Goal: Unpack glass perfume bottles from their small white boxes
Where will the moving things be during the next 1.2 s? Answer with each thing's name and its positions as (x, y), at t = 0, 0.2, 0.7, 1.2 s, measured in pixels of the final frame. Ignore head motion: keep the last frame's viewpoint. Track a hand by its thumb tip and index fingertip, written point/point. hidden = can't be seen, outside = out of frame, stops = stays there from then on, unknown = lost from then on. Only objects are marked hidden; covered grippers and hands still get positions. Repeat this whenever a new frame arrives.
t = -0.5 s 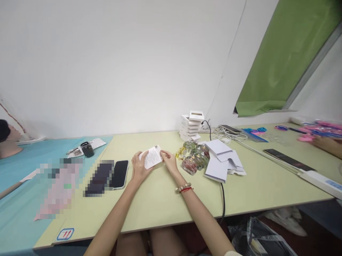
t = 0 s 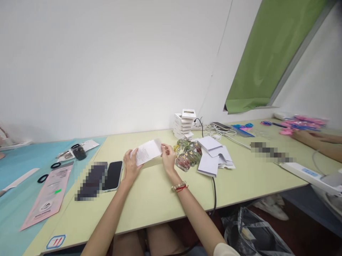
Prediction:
small white perfume box: (148, 151) (143, 154) (146, 158) (150, 162)
white folded cardboard insert: (211, 145) (211, 145) (213, 136) (209, 143)
left hand: (142, 162)/(137, 150) (143, 163)/(134, 150) (144, 164)/(141, 155) (149, 169)/(147, 160)
right hand: (163, 148)/(161, 146) (157, 151)/(153, 148) (226, 144)/(227, 138) (206, 147)/(215, 135)

